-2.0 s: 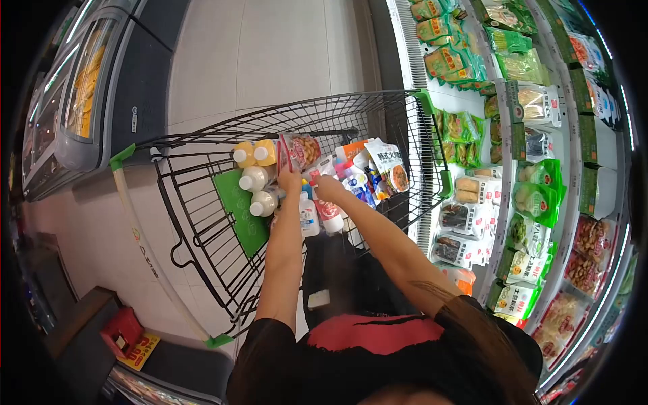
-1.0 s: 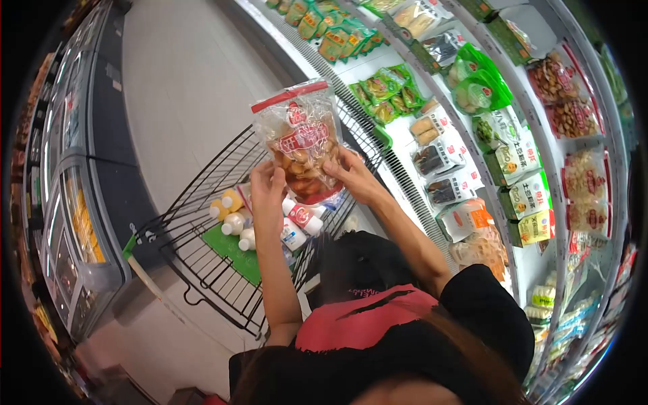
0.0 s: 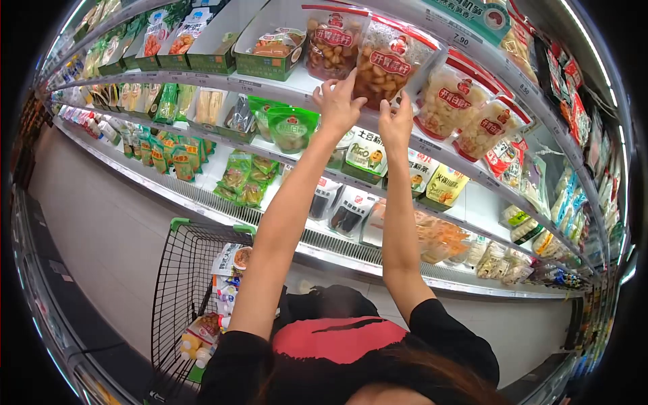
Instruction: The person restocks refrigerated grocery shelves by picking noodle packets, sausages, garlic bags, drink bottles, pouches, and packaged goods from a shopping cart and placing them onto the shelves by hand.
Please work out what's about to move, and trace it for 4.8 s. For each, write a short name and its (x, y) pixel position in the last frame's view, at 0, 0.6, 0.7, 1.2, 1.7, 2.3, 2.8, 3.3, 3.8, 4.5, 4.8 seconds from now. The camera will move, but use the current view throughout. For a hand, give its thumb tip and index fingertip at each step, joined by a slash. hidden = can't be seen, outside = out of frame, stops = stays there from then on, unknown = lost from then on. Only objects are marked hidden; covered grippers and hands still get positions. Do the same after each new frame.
black wire shopping cart with green corners: (202, 309) (202, 309) (202, 309) (202, 309) (202, 309) (202, 309) (202, 309) (202, 309) (202, 309) (202, 309) (193, 332)
red-topped bag of pickled garlic: (206, 327) (206, 327) (206, 327) (196, 332) (184, 325) (152, 316) (182, 249) (291, 78) (329, 48) (326, 38) (326, 38)
left hand: (365, 100)/(352, 69) (333, 132)/(325, 108) (299, 188)/(292, 169) (210, 341)/(206, 345) (189, 332)/(186, 330) (135, 327)/(139, 327) (205, 275)/(184, 263) (286, 130)/(263, 97) (309, 83)/(295, 58) (264, 230)/(250, 214) (260, 343)/(253, 349)
right hand: (385, 100)/(403, 90) (356, 121)/(373, 108) (306, 150)/(315, 136) (206, 328)/(198, 325) (195, 328)/(184, 326) (172, 312)/(171, 301) (203, 253)/(206, 248) (306, 110)/(319, 112) (331, 86)/(344, 80) (264, 219)/(262, 207) (258, 321)/(247, 314)

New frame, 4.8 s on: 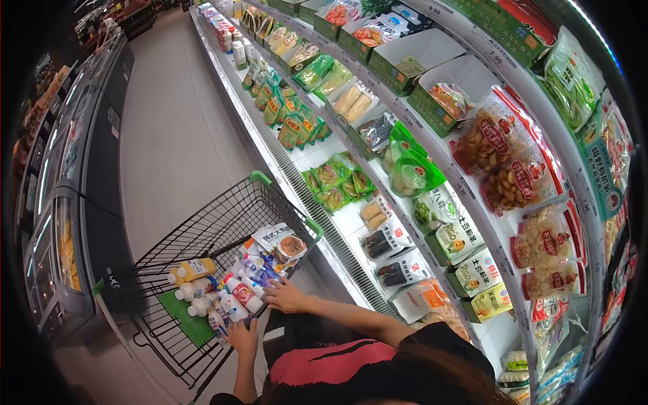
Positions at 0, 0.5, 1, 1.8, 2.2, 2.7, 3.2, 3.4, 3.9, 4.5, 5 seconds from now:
black wire shopping cart with green corners: (208, 273) (207, 278) (184, 276) (158, 246) (138, 200) (124, 180) (115, 159) (114, 150) (111, 131) (106, 118) (101, 109)
left hand: (255, 323)/(244, 322) (241, 316)/(232, 326) (217, 302)/(212, 307) (177, 260)/(185, 272) (155, 215)/(160, 226) (137, 183)/(141, 195) (127, 163)/(130, 173) (123, 154)/(126, 165) (121, 137)/(123, 146) (114, 126)/(115, 133) (108, 116)/(109, 123)
right hand: (270, 307)/(265, 294) (260, 295)/(260, 289) (225, 269)/(235, 268) (190, 233)/(198, 233) (170, 189)/(179, 190) (151, 159)/(154, 160) (141, 143)/(144, 145) (138, 136)/(141, 137) (134, 120)/(136, 121) (128, 112)/(130, 112) (121, 104)/(123, 105)

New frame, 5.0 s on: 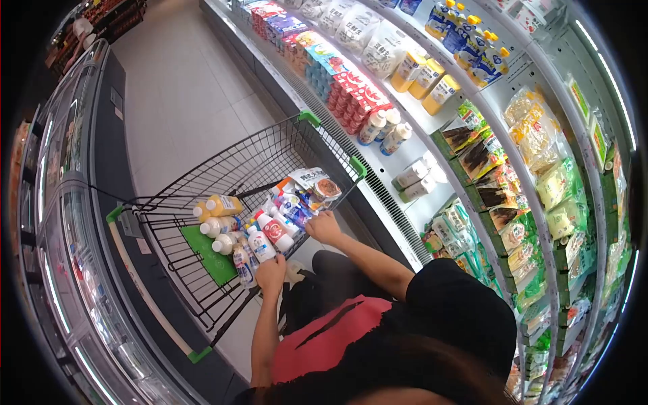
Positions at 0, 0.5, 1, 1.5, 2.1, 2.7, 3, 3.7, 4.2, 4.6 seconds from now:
black wire shopping cart with green corners: (238, 223) (215, 170) (214, 129) (218, 106) stops
blue yogurt pouch with purple cap: (293, 209) (293, 209) (293, 209) (257, 130) (251, 106) (319, 27) outside outside stops
blue yogurt pouch with yellow cap: (319, 204) (319, 204) (319, 204) (319, 204) hidden hidden hidden hidden (263, 112) (266, 119)
left hand: (279, 255)/(276, 265) (243, 199)/(242, 212) (234, 163)/(233, 172) (256, 132)/(257, 135) (245, 112)/(245, 111) (305, 32)/(307, 31) outside (356, 4)/outside (263, 125)/(264, 127) (270, 125)/(269, 127)
right hand: (308, 225)/(314, 228) (274, 175)/(282, 179) (260, 145)/(266, 145) (265, 143)/(269, 137) (257, 108)/(260, 107) (321, 31)/(324, 29) (365, 1)/outside (366, 6)/(373, 3) (265, 115)/(267, 118) (270, 127)/(269, 124)

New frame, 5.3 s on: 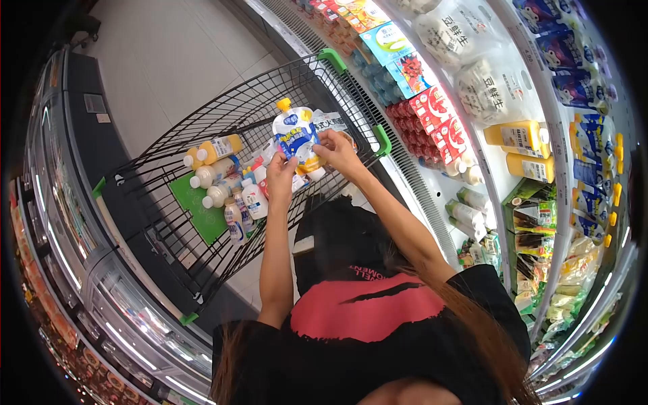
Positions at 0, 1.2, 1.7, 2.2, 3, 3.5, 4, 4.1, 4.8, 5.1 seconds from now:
black wire shopping cart with green corners: (238, 172) (238, 172) (238, 172) (249, 176) (193, 137) (178, 90) (166, 59) (165, 51) (158, 26) (156, 19)
blue yogurt pouch with yellow cap: (297, 137) (593, 163) (597, 163) (597, 163) (597, 163) (597, 163) (597, 163) (597, 163) hidden hidden
left hand: (296, 157)/(294, 158) (587, 160)/(588, 153) (430, 176)/(433, 161) (296, 220)/(291, 212) (231, 187)/(220, 187) (212, 115)/(210, 125) (192, 61)/(189, 71) (187, 50)/(184, 62) outside/(169, 5) outside
right hand: (312, 149)/(315, 142) (586, 185)/(591, 185) (452, 158)/(460, 145) (331, 191)/(326, 185) (242, 111)/(242, 104) (209, 70)/(215, 66) (192, 28)/(197, 27) (190, 22)/(194, 20) outside outside

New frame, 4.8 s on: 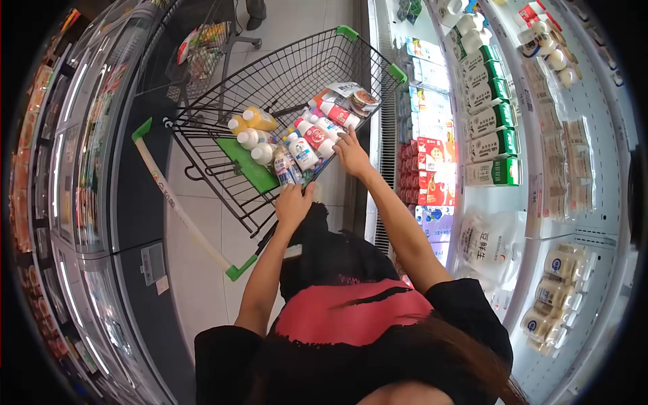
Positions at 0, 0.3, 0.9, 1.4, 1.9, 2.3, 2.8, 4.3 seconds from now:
black wire shopping cart with green corners: (278, 132) (284, 96) (297, 52) (297, 25) stops
cream drink bottle with gold cap: (286, 168) (286, 168) (286, 168) (286, 168) (298, 54) (302, 23) outside (542, 68)
left hand: (313, 187)/(301, 195) (327, 137)/(314, 147) (336, 73)/(323, 84) (313, 50)/(307, 60) (300, 52)/(300, 56) (301, 19)/(298, 22) outside (372, 5)/(371, 3)
right hand: (335, 148)/(337, 145) (345, 105)/(348, 101) (353, 53)/(356, 52) (325, 44)/(327, 42) (292, 61)/(301, 62) (297, 18)/(304, 22) outside outside

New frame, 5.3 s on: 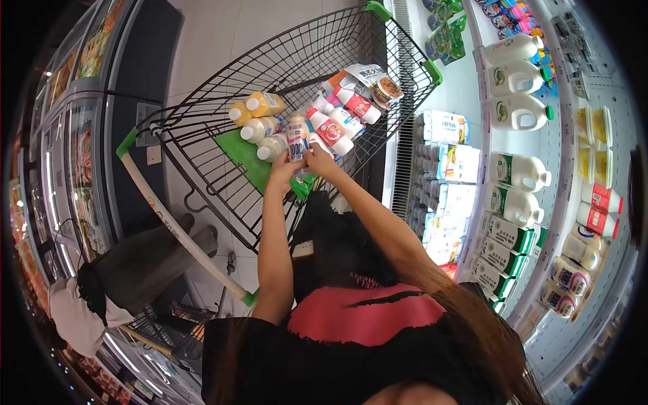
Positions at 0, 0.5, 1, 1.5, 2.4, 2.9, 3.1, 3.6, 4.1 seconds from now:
black wire shopping cart with green corners: (283, 127) (283, 127) (283, 127) (283, 127) (275, 126) (269, 91) stops
cream drink bottle with gold cap: (297, 139) (527, 155) (583, 259) stops
white bottle with red cap and red label: (330, 133) (330, 133) (330, 133) (330, 133) (330, 133) (306, 113) (303, 110) (309, 69) (493, 110)
left hand: (306, 160)/(301, 150) (502, 184)/(507, 153) (573, 266)/(588, 254) (478, 216)/(494, 191) (310, 165)/(307, 174) (308, 121)/(307, 119) (306, 118)/(304, 116) (316, 96)/(312, 77) (478, 166)/(487, 118)
right hand: (305, 154)/(309, 153) (515, 196)/(529, 188) (576, 272)/(579, 274) (517, 215)/(526, 211) (321, 148)/(325, 145) (304, 122)/(314, 119) (302, 114)/(314, 112) (323, 87)/(332, 76) (480, 176)/(510, 163)

